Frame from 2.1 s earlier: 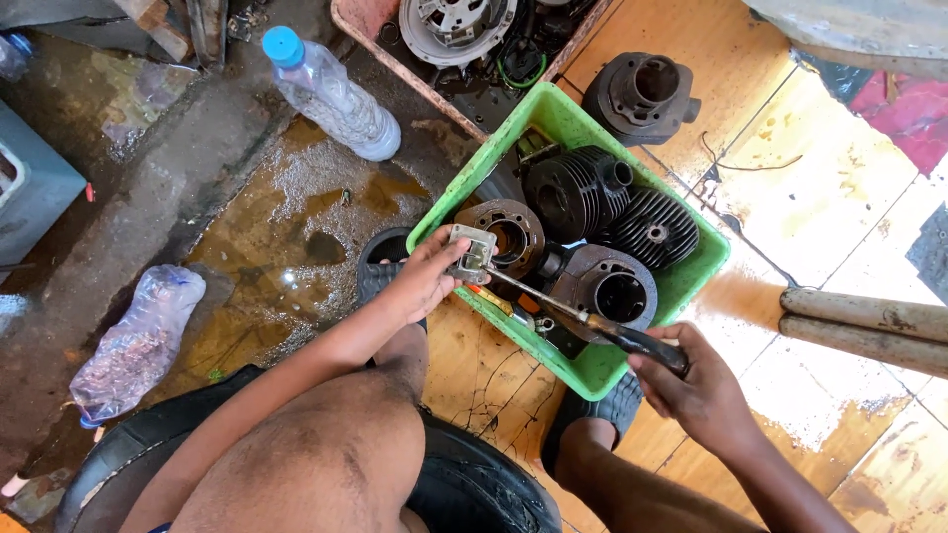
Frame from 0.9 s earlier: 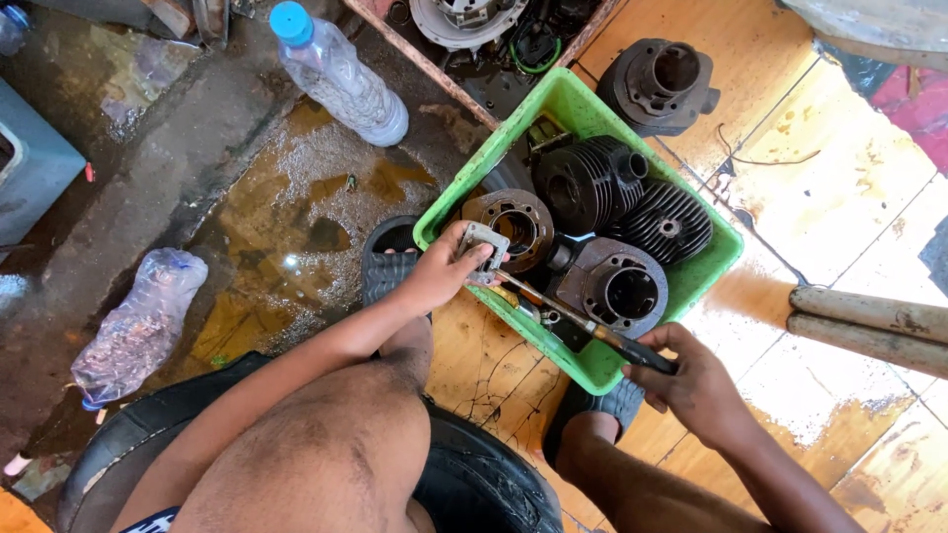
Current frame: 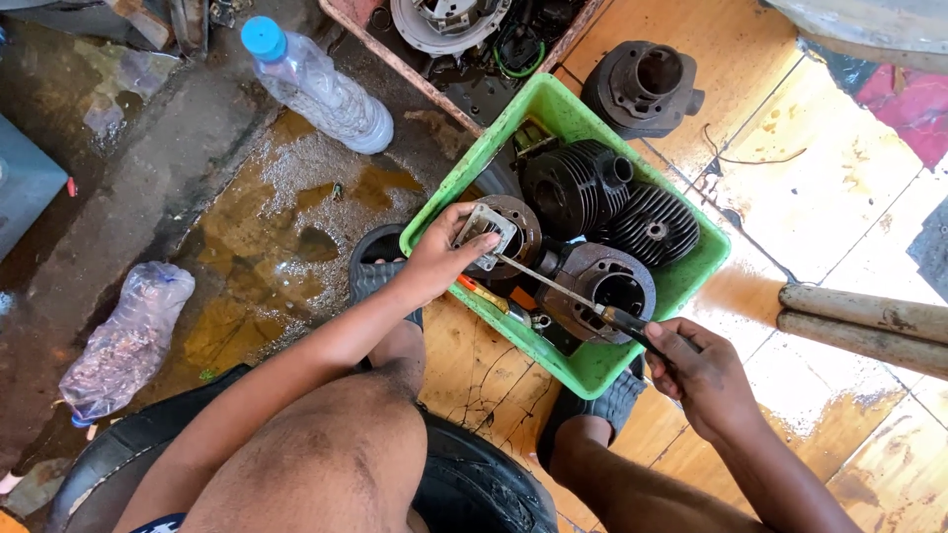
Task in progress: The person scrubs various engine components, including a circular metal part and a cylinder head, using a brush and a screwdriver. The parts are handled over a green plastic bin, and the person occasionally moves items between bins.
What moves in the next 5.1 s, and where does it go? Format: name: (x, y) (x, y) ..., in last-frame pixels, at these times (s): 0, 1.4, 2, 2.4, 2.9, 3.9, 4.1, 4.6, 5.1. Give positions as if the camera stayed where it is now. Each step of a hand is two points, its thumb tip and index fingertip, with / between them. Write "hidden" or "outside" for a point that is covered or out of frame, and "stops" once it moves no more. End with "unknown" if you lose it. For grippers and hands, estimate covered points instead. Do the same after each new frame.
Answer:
black-handled screwdriver: (598, 309) (584, 306) (585, 309) (580, 319) (580, 321) (638, 282) (632, 279) (624, 255) (630, 260)
small square metal valve block: (486, 235) (479, 191) (471, 190) (472, 203) (472, 180) (468, 170) (503, 153) (521, 127) (524, 93)
left hand: (495, 242)/(485, 209) (480, 216)/(473, 184) (477, 229)/(475, 190) (474, 236)/(469, 201) (483, 234)/(485, 190) (486, 219)/(459, 178) (508, 214)/(503, 163) (510, 204)/(516, 161) (518, 227)/(510, 204)
right hand: (655, 328)/(649, 346) (613, 357)/(636, 330) (620, 342)/(611, 342) (621, 344)/(604, 358) (626, 339)/(598, 359) (678, 306)/(644, 318) (672, 310)/(638, 314) (661, 282)/(628, 288) (663, 286)/(638, 291)

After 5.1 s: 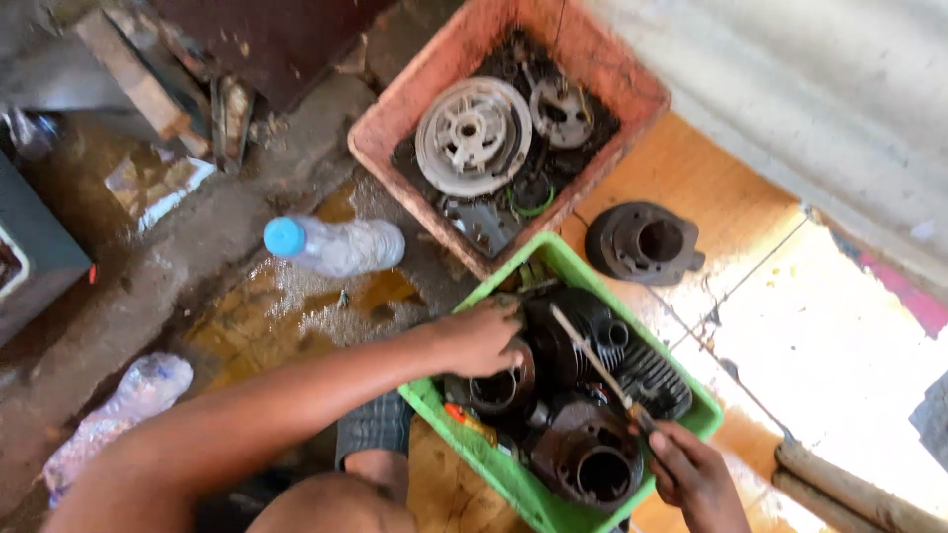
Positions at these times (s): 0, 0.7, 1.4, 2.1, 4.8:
black-handled screwdriver: (627, 401) (618, 399) (607, 436) (642, 436) hidden
round silver finned flywheel: (472, 136) (465, 126) (460, 133) (412, 136) (412, 140)
left hand: (518, 360)/(513, 328) (499, 167)/(535, 141) (454, 172)/(485, 140) (422, 131)/(435, 96) (525, 184)/(514, 143)
right hand: (658, 437)/(633, 434) (649, 435)/(642, 423) (638, 477)/(630, 464) (668, 478)/(661, 468) unknown

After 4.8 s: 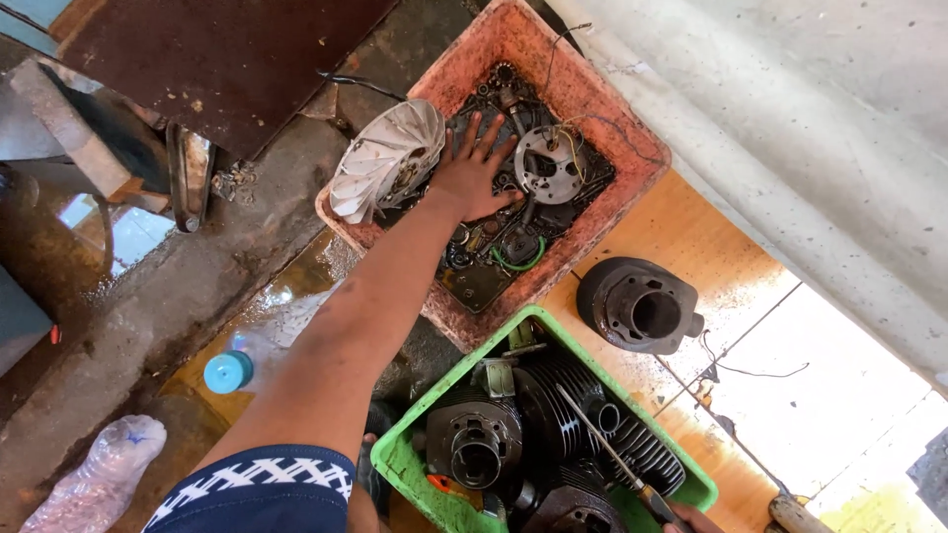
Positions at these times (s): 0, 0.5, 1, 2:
left hand: (523, 191)/(510, 140) (514, 189)/(484, 133) (487, 155)/(499, 169) (496, 131)/(535, 163)

